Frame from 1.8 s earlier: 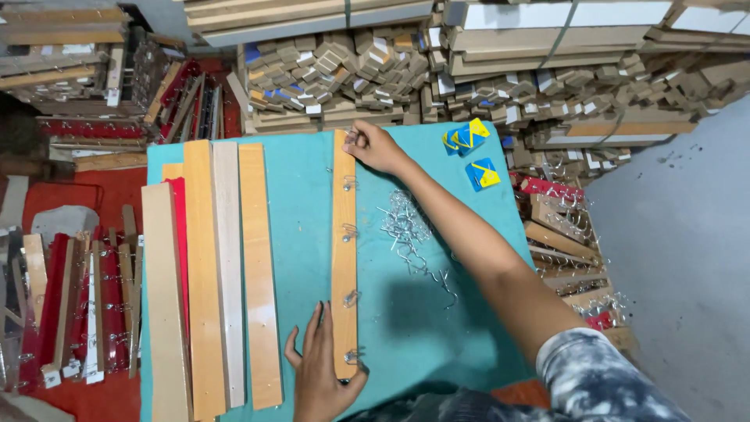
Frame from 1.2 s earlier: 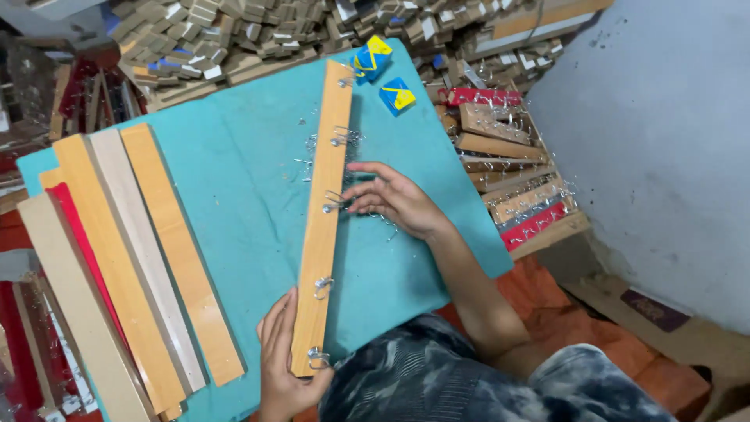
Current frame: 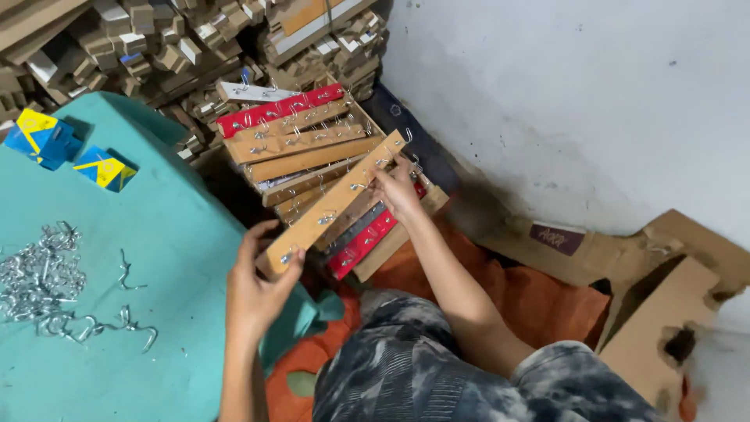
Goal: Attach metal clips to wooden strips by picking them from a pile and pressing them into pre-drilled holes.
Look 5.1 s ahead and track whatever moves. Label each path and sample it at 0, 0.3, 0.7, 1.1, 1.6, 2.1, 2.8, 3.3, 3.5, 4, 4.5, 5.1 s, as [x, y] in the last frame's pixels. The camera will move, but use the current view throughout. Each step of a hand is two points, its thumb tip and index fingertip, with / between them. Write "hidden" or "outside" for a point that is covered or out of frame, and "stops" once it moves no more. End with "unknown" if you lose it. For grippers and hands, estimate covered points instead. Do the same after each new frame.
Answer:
wooden strip with metal hooks: [335, 202] [311, 148] [319, 153] stops
left hand: [300, 252]/[280, 226] [287, 175]/[257, 144] [263, 169]/[221, 146] [297, 148]/[261, 91] [199, 187]/[84, 195] outside outside outside outside outside outside outside
right hand: [373, 168]/[390, 153] [365, 132]/[361, 126] [369, 128]/[360, 122] [347, 120]/[356, 68] [266, 166]/[268, 99] outside outside outside outside outside outside outside

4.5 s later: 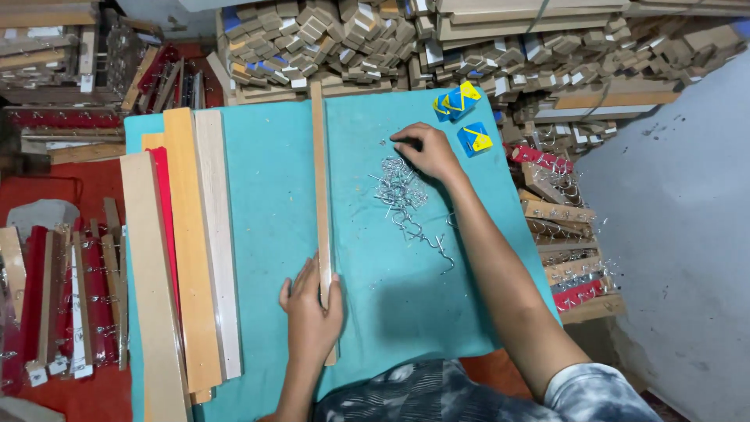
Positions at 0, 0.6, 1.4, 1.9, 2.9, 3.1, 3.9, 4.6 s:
plain orange wooden strip: [323, 223] [340, 233] [342, 234] [341, 232] [341, 232] [341, 233] [342, 235] [316, 217]
small metal screw eye: hidden [390, 151] [378, 138] [334, 143] [335, 143] [335, 142] [332, 116] [346, 167]
left hand: [334, 280]/[322, 255] [358, 287]/[335, 258] [354, 218]/[325, 178] [347, 199]/[336, 173] [346, 200]/[335, 177] [346, 200]/[335, 177] [342, 203]/[336, 179] [303, 184]/[299, 162]
right hand: [396, 145]/[391, 139] [395, 150]/[390, 149] [379, 138]/[380, 132] [338, 142]/[334, 136] [336, 141]/[336, 138] [337, 141]/[338, 140] [335, 114]/[333, 114] [351, 164]/[347, 161]

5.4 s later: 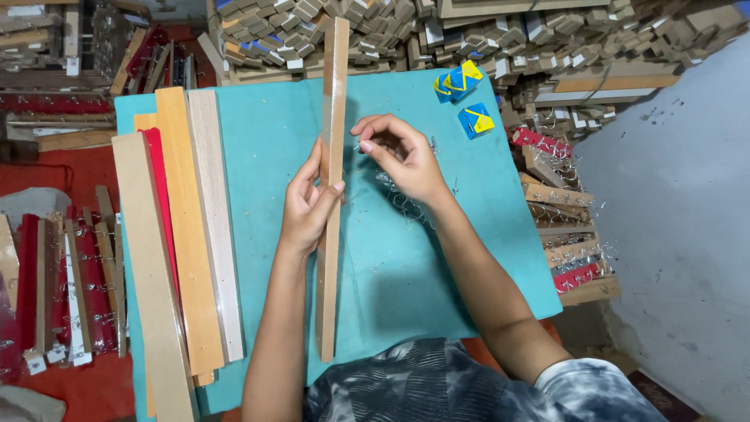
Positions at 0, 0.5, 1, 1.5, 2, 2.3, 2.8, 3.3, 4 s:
plain orange wooden strip: [332, 193] [329, 180] [346, 192] [344, 200] [346, 202] [353, 205] [350, 206] [353, 213] [349, 232]
small metal screw eye: [357, 147] [350, 179] [355, 178] [358, 158] [361, 135] [351, 107] [348, 108] [352, 112] [334, 136]
left hand: [340, 182]/[320, 140] [333, 188]/[309, 130] [344, 204]/[335, 150] [337, 166]/[308, 123] [339, 116]/[322, 97] [347, 119]/[327, 100] [349, 120]/[324, 99] [352, 126]/[327, 105] [334, 147]/[332, 142]
right hand: [362, 142]/[360, 137] [355, 177]/[353, 172] [359, 173]/[356, 171] [348, 186]/[344, 183] [363, 136]/[364, 132] [354, 101]/[357, 100] [353, 102]/[359, 106] [357, 113]/[364, 111] [337, 135]/[342, 133]

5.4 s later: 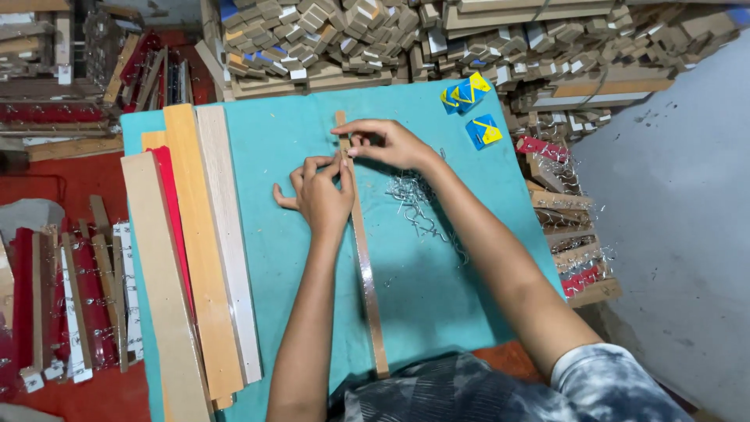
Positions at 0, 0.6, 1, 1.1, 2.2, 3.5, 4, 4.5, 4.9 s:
small metal screw eye: [346, 152] [349, 153] [353, 153] [345, 154] [373, 154] [358, 173] [356, 173] [370, 154] [406, 162]
left hand: [344, 164]/[345, 155] [344, 165]/[346, 162] [343, 165]/[344, 158] [343, 167]/[344, 158] [361, 244]/[345, 219] [359, 246]/[347, 220] [361, 245]/[349, 220] stops
right hand: [347, 155]/[336, 137] [343, 156]/[349, 154] [341, 154]/[345, 150] [341, 155]/[348, 153] [349, 157]/[344, 151] [345, 161]/[346, 152] [344, 161]/[343, 155] [342, 158]/[351, 158] [346, 161]/[342, 152]

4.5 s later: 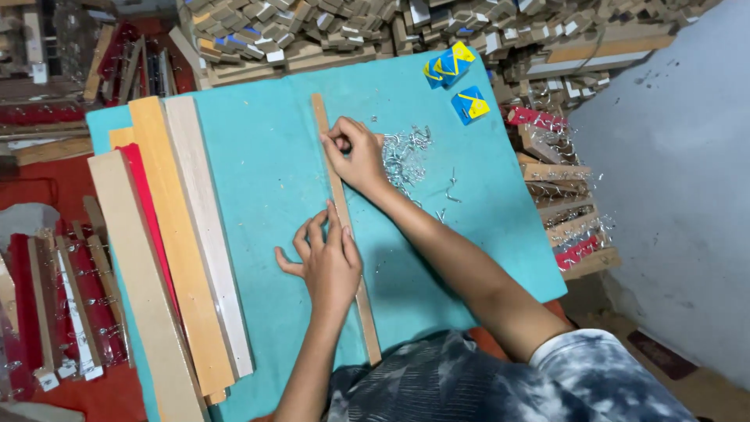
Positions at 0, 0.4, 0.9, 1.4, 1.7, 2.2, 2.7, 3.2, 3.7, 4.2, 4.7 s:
plain orange wooden strip: [346, 231] [347, 229] [344, 229] [349, 230] [350, 230] [348, 230] [350, 231] [350, 230] [343, 219] [338, 170] [339, 170]
small metal screw eye: [322, 136] [340, 141] [334, 133] [348, 146] [340, 140] hidden hidden hidden [330, 107] stops
small metal screw eye: hidden hidden hidden hidden hidden hidden hidden hidden hidden [415, 152] [355, 243]
left hand: [345, 232]/[331, 206] [347, 231]/[335, 202] [344, 229]/[330, 204] [347, 229]/[333, 204] [350, 230]/[335, 204] [349, 232]/[338, 204] [351, 234]/[339, 205] [349, 235]/[332, 207] [366, 278]/[353, 236] [372, 252]/[334, 201] [377, 278]/[345, 221]
right hand: [320, 141]/[330, 141] [324, 144]/[319, 135] [317, 136]/[327, 141] [324, 140]/[328, 137] [324, 138]/[335, 137] [330, 132]/[321, 134] [328, 142]/[321, 128] [325, 135]/[340, 147] [426, 160]/[424, 154] [418, 155]/[417, 148] [357, 242]/[357, 239]

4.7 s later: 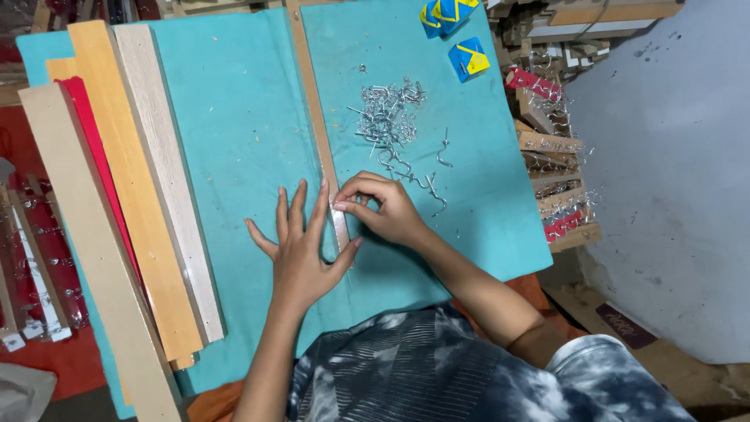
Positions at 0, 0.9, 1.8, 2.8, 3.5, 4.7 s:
right hand: [337, 204]/[337, 201] [340, 227]/[333, 196] [337, 220]/[324, 197] [330, 213]/[336, 209] [334, 218]/[331, 214] [335, 217]/[330, 204]

